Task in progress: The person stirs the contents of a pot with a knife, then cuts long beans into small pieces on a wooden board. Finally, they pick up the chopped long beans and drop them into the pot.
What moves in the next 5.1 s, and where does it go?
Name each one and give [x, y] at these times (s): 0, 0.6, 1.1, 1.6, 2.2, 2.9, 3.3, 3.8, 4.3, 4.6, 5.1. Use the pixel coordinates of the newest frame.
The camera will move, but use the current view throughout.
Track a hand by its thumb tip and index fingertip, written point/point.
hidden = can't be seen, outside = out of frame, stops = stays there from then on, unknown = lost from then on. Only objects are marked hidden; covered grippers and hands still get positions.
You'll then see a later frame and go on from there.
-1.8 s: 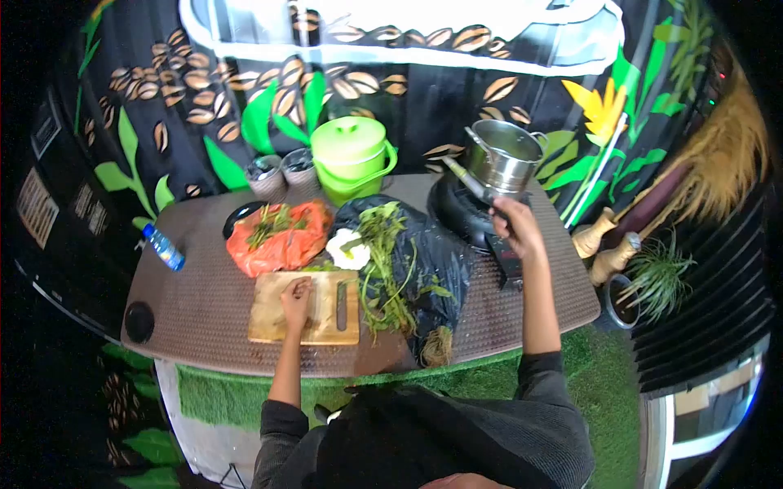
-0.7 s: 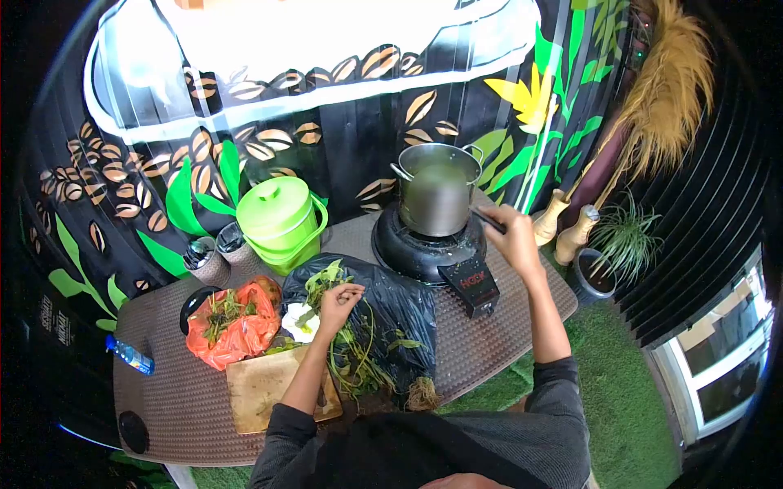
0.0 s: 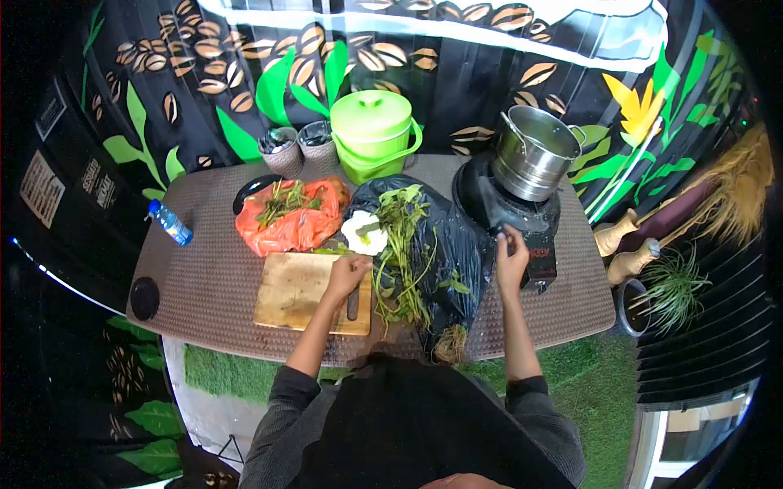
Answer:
black-handled kitchen knife: [502, 230] [444, 290] [429, 305] [441, 307] [440, 302] [431, 304] [425, 296] [396, 295] [348, 321] [342, 314] [341, 275]
long green bean stalk: hidden hidden hidden hidden hidden [379, 265] [366, 262] [304, 274] [297, 300] stops
left hand: [370, 259]/[369, 258] [386, 260]/[381, 259] [388, 263]/[380, 262] [400, 256]/[397, 257] [401, 250]/[399, 254] [380, 240]/[377, 242] [364, 218]/[359, 214] [283, 251]/[280, 252] [273, 293]/[273, 295] [273, 291]/[273, 294] [275, 287]/[275, 289]
right hand: [501, 232]/[505, 225] [458, 304]/[461, 295] [440, 316]/[443, 307] [450, 319]/[454, 310] [449, 316]/[453, 306] [441, 318]/[445, 307] [433, 310]/[438, 299] [407, 313]/[412, 302] [361, 337]/[359, 317] [356, 339]/[354, 317] [348, 290]/[355, 279]

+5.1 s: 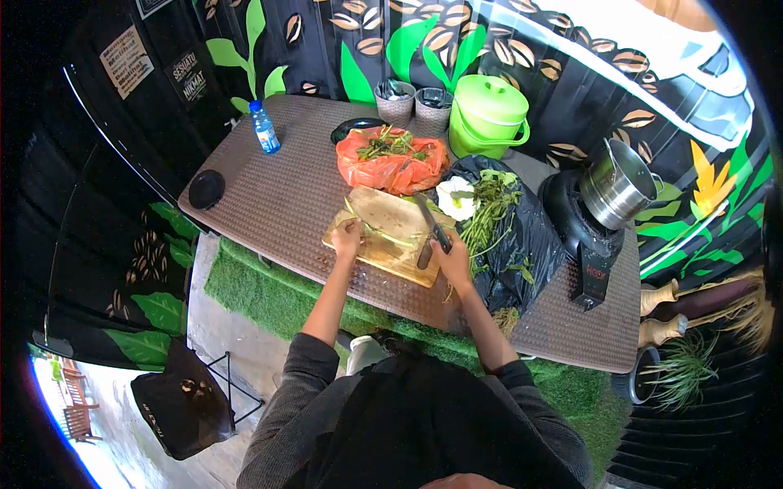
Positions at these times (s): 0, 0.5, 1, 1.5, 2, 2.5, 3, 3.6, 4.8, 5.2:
black-handled kitchen knife: [432, 224] [413, 163] [407, 194] [420, 239] [404, 227] [394, 223] [376, 195] [363, 144] [398, 198] [403, 166]
long green bean stalk: [377, 232] [373, 227] [372, 227] [372, 223] [367, 221] [365, 228] [359, 227] [354, 229] [370, 195] [369, 164]
left hand: [359, 216]/[356, 218] [371, 236]/[373, 231] [398, 232]/[378, 242] [383, 245]/[368, 243] [352, 249]/[348, 243] [353, 251]/[346, 246] [349, 244]/[344, 242] [345, 244]/[342, 241] [368, 201]/[366, 197] [365, 172]/[365, 169]
right hand: [434, 239]/[442, 232] [417, 176]/[426, 176] [411, 208]/[416, 203] [426, 253]/[428, 252] [414, 234]/[418, 231] [402, 233]/[408, 227] [388, 206]/[391, 194] [375, 157]/[380, 153] [414, 208]/[416, 196] [416, 173]/[418, 166]

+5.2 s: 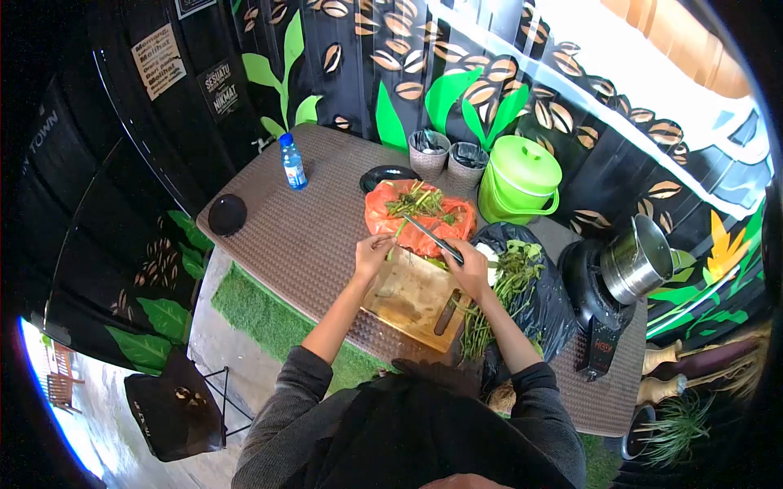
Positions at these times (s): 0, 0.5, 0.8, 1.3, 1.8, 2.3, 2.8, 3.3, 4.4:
black-handled kitchen knife: [434, 238] [430, 217] [434, 217] [434, 213] [444, 218] [449, 218] [450, 222] [445, 219] [434, 224]
long green bean stalk: [400, 229] [405, 204] [406, 204] [404, 207] [406, 202] [408, 201] [408, 201] [411, 199] [412, 183]
left hand: [395, 237]/[394, 233] [394, 210]/[397, 212] [395, 212]/[399, 213] [395, 215]/[398, 216] [391, 210]/[388, 207] [395, 212]/[392, 206] [398, 212]/[394, 208] [397, 210]/[401, 211] [404, 195]/[395, 182]
right hand: [447, 248]/[449, 240] [443, 227]/[446, 218] [446, 228]/[448, 218] [447, 224]/[449, 215] [449, 228]/[449, 226] [450, 221]/[453, 217] [454, 226]/[456, 223] [452, 229]/[452, 220] [447, 233]/[447, 223]

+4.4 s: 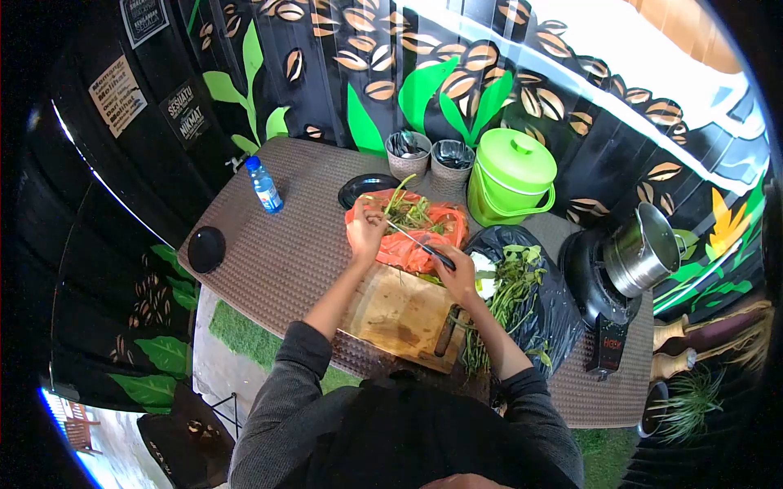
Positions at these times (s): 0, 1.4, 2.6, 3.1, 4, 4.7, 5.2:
black-handled kitchen knife: [421, 244] [421, 246] [419, 316] [420, 336] [413, 350] [401, 343] [396, 349]
long green bean stalk: [393, 199] [385, 223] [380, 274] [382, 298] [381, 319] [373, 308] [367, 318]
left hand: [384, 214]/[373, 200] [385, 237]/[391, 235] [387, 283]/[395, 279] [392, 311]/[399, 307] [388, 329]/[395, 326] [378, 318]/[386, 317] [373, 329]/[381, 326]
right hand: [437, 254]/[436, 242] [439, 255]/[434, 266] [425, 320]/[421, 309] [432, 346]/[423, 329] [426, 360]/[416, 344] [412, 353]/[403, 335] [408, 361]/[399, 343]

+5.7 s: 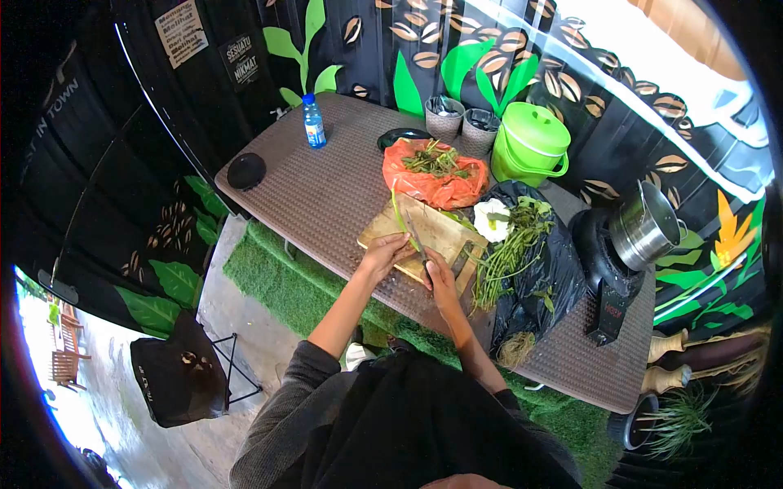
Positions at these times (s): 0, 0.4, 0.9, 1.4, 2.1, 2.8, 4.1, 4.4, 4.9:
black-handled kitchen knife: [417, 244] [424, 247] [429, 249] [431, 248] [430, 236] [428, 231] [425, 231] [426, 226] [425, 213]
long green bean stalk: [401, 221] [414, 222] [414, 225] [421, 234] [425, 234] [430, 243] [426, 245] [423, 238] [410, 232]
left hand: [406, 231]/[412, 233] [417, 235]/[422, 238] [405, 214]/[413, 213] [417, 225]/[423, 226] [408, 208]/[415, 207] [421, 222]/[425, 221] [419, 219]/[422, 218] [418, 219]/[422, 219] [417, 211]/[419, 210]
right hand: [428, 259]/[423, 245] [431, 256]/[429, 241] [435, 257]/[431, 243] [434, 254]/[432, 241] [436, 257]/[435, 242] [436, 245]/[432, 233] [430, 239]/[427, 230] [429, 232]/[428, 224] [433, 218]/[429, 216]

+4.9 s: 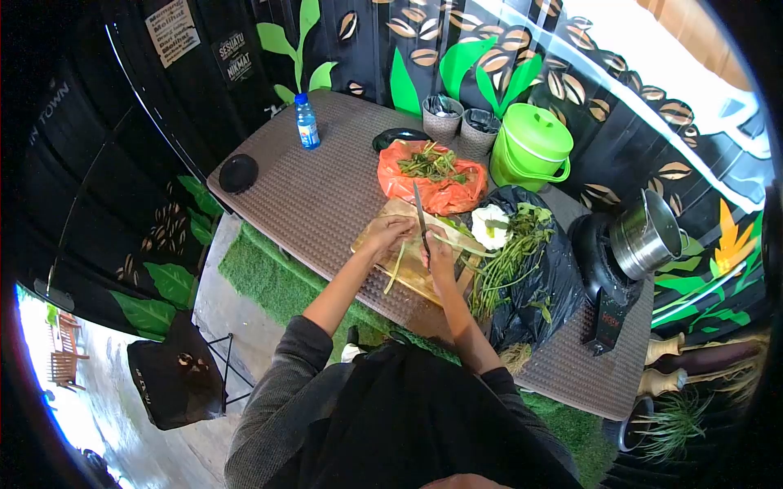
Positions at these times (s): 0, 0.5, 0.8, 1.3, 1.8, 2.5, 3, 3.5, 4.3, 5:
black-handled kitchen knife: [421, 222] [411, 243] [442, 250] [455, 274] [426, 288] [432, 274] [422, 273] [420, 274] [417, 268] [417, 261]
long green bean stalk: [405, 242] [397, 248] [401, 248] [403, 245] [392, 240] [383, 265] [391, 263] stops
left hand: [412, 220]/[414, 218] [390, 229]/[392, 221] [399, 238]/[403, 231] [429, 256]/[431, 251] [386, 239]/[382, 235] [380, 261]/[382, 256] [408, 263]/[411, 259] stops
right hand: [428, 229]/[424, 226] [419, 242]/[413, 252] [433, 262]/[433, 265] [449, 291]/[449, 296] [430, 303]/[434, 301] [431, 288]/[432, 288] [423, 289]/[431, 287] [416, 290]/[424, 289] [411, 285]/[419, 283] [413, 281]/[426, 277]

